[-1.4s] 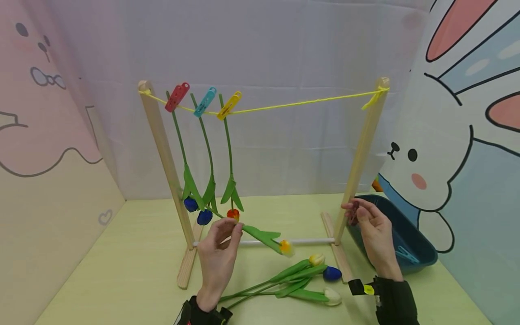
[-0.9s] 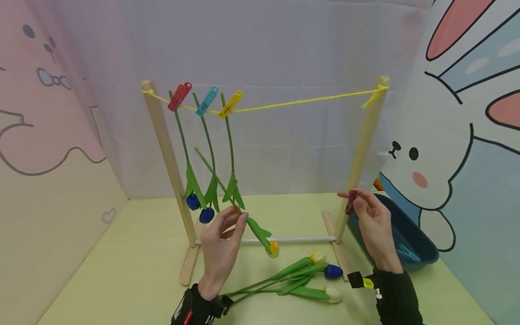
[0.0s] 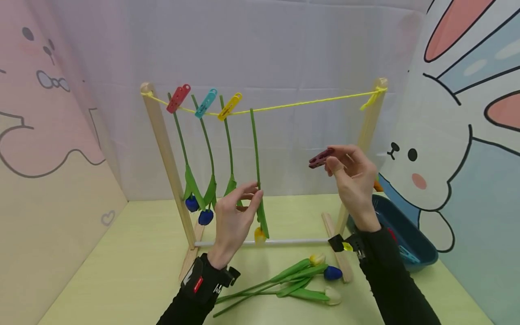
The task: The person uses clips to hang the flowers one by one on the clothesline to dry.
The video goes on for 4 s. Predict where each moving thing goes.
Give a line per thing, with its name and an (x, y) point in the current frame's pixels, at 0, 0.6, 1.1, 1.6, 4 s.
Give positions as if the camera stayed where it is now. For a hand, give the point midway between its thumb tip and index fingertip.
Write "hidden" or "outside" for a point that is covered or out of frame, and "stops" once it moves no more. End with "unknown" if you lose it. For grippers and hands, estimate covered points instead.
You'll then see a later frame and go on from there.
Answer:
yellow tulip: (259, 185) (258, 172) stops
maroon clothespin: (320, 159) (290, 118) (265, 101) (257, 108) (260, 109)
yellow clothespin: hidden (383, 240) (383, 240) (383, 240) (371, 236)
left hand: (260, 190) (259, 175) (259, 172) (258, 172) (267, 274)
right hand: (327, 154) (297, 107) (272, 87) (262, 94) (373, 239)

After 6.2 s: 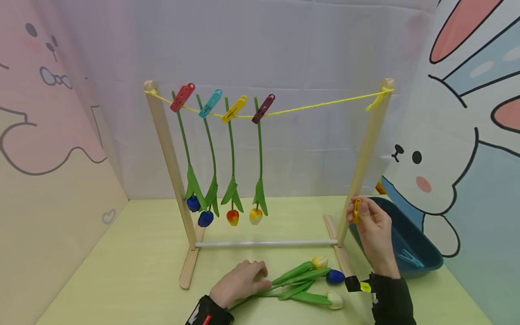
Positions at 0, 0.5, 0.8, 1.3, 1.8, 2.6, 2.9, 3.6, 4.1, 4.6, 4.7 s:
blue tulip: (286, 283) (286, 283) (285, 283) (279, 275) (277, 269) (271, 243) (269, 241) (268, 234) (264, 229) stops
left hand: (268, 283) (269, 289) (266, 292) (265, 285) (265, 278) (259, 254) (260, 252) (257, 243) (248, 235) (243, 229) (243, 228)

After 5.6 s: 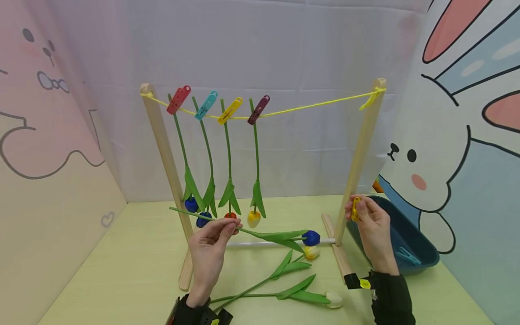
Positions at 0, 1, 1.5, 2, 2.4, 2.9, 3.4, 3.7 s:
yellow clothespin: (356, 209) (355, 198) (348, 176) (342, 145) (322, 124) (309, 106) (293, 102) (288, 107)
blue tulip: (251, 232) (248, 227) (262, 202) (273, 183) (280, 175) (283, 166) stops
left hand: (231, 225) (238, 216) unknown
right hand: (352, 201) (355, 190) (349, 170) (342, 142) (325, 119) (314, 94) (300, 86) (294, 91)

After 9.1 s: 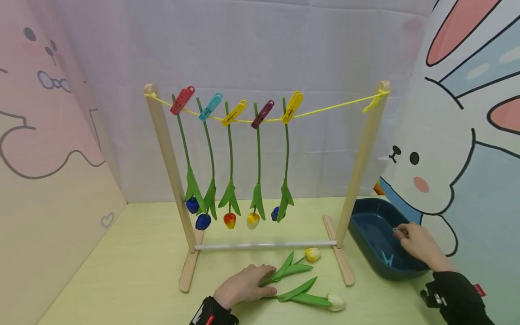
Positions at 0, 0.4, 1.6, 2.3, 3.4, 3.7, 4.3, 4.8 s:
light blue clothespin: (397, 232) hidden (372, 213) stops
pale yellow tulip: (270, 281) (270, 281) (272, 284) (273, 282) (271, 265) (272, 260) (272, 254) (271, 247)
left hand: (276, 282) (276, 282) (270, 289) (270, 287) (269, 270) (269, 263) (270, 258) (269, 253)
right hand: (394, 235) (364, 220) (367, 201) (369, 201) stops

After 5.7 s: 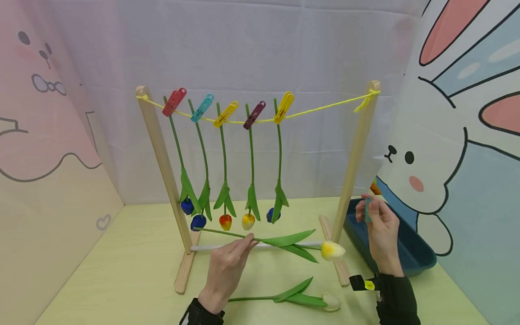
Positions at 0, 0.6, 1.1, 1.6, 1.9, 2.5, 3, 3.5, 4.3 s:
light blue clothespin: (367, 211) (367, 211) (367, 211) (368, 209) (371, 203) (382, 158) (366, 116) (338, 101) (324, 101)
pale yellow tulip: (260, 239) (254, 235) (250, 236) (250, 234) (258, 228) (289, 201) (301, 180) (305, 170) (306, 166)
left hand: (254, 242) (248, 234) (245, 235) (244, 234) (258, 228) (291, 203) (299, 184) (307, 171) (309, 164)
right hand: (364, 199) (364, 199) (363, 200) (367, 197) (373, 192) (381, 150) (368, 109) (345, 90) (336, 84)

